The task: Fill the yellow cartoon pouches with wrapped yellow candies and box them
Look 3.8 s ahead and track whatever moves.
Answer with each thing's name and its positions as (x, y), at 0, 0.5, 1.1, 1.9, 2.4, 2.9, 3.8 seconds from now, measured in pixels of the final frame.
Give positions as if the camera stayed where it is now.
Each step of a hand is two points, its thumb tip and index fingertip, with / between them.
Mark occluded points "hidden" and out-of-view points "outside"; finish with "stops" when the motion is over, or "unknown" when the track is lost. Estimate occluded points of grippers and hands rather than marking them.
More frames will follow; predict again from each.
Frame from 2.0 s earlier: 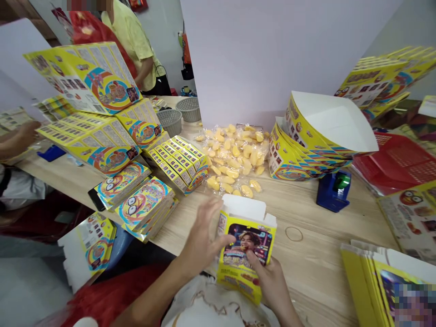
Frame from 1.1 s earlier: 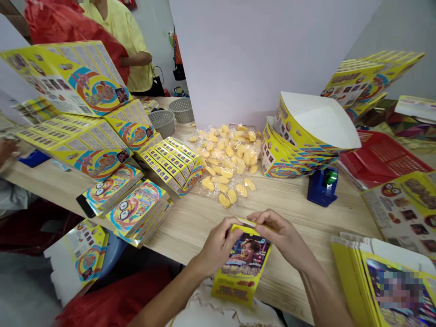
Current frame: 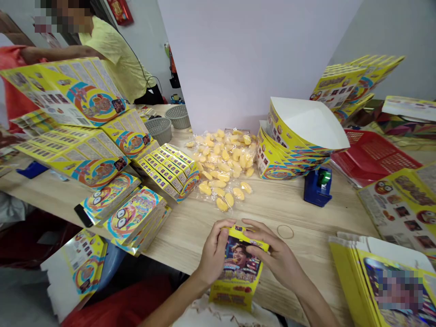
yellow cartoon candy box: (238, 265) (222, 253) (222, 242) (213, 262) (259, 262) (248, 265) (248, 265)
handful of wrapped yellow candies: hidden hidden hidden hidden hidden (235, 192) (243, 206)
left hand: (227, 229)/(234, 225) (211, 212)/(214, 213) (215, 203)/(217, 204) (239, 236)/(238, 230) (253, 314)/(245, 288) (229, 215)/(238, 205) (228, 194)/(234, 209)
right hand: (250, 249)/(243, 236) (330, 180)/(329, 181) (315, 194)/(312, 194) (238, 242)/(229, 193) (267, 225)/(258, 217) (238, 198)/(238, 186) (240, 210)/(245, 194)

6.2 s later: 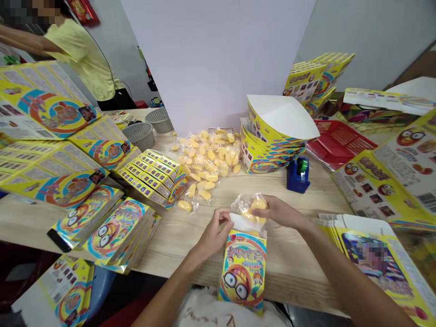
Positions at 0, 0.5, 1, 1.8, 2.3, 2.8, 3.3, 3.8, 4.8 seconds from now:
yellow cartoon candy box: (243, 267) (244, 273) (243, 272) (236, 268) (236, 277) (237, 271) (235, 276) (231, 273) (238, 280)
handful of wrapped yellow candies: (252, 209) (253, 217) (251, 228) (239, 227) hidden hidden hidden hidden hidden
left hand: (231, 222)/(230, 216) (233, 223)/(235, 216) (233, 224)/(235, 220) (236, 231)/(236, 230) (234, 237)/(233, 236) (235, 229)/(233, 230) (242, 234)/(236, 241) (223, 234)/(226, 236) (232, 235)/(231, 237)
right hand: (251, 212)/(251, 210) (250, 225)/(246, 213) (250, 227)/(242, 217) (238, 228)/(237, 230) (239, 233)/(237, 234) (240, 229)/(239, 232) (243, 233)/(246, 239) (241, 232)/(240, 241) (244, 238)/(244, 238)

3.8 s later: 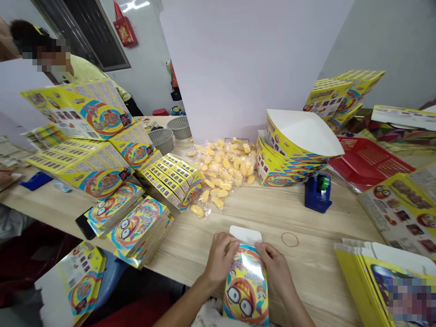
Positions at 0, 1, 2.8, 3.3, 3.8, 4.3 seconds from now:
yellow cartoon candy box: (247, 283) (252, 289) (227, 265) (215, 273) (243, 257) (244, 280)
left hand: (237, 243)/(240, 245) (247, 245)/(245, 247) (227, 222)/(228, 226) (233, 237)/(240, 242) (220, 240)/(218, 240) (235, 269)/(235, 262)
right hand: (255, 244)/(254, 254) (260, 250)/(258, 250) (306, 200)/(302, 202) (241, 252)/(224, 212) (250, 232)/(244, 217) (256, 256)/(255, 254)

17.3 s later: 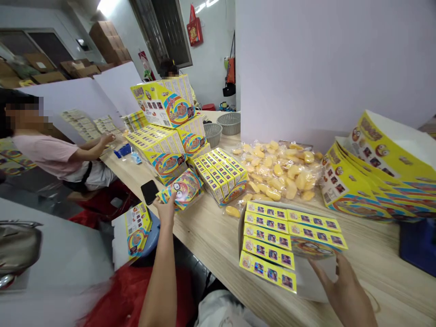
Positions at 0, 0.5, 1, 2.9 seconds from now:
yellow and white display tray: (290, 254) (308, 230) (291, 253) (308, 255)
stack of yellow cartoon boxes: (268, 243) (268, 243) (262, 241) (289, 246)
pair of yellow cartoon boxes: (181, 189) (383, 303) (356, 267) (337, 257)
yellow cartoon candy box: (189, 200) (189, 200) (189, 200) (252, 228)
left hand: (175, 192)/(163, 194) outside/(398, 245) (285, 229)/(279, 209) (214, 220)/(210, 203)
right hand: (309, 258)/(323, 243) outside/(407, 267) (334, 269)/(328, 250) (404, 325)/(410, 241)

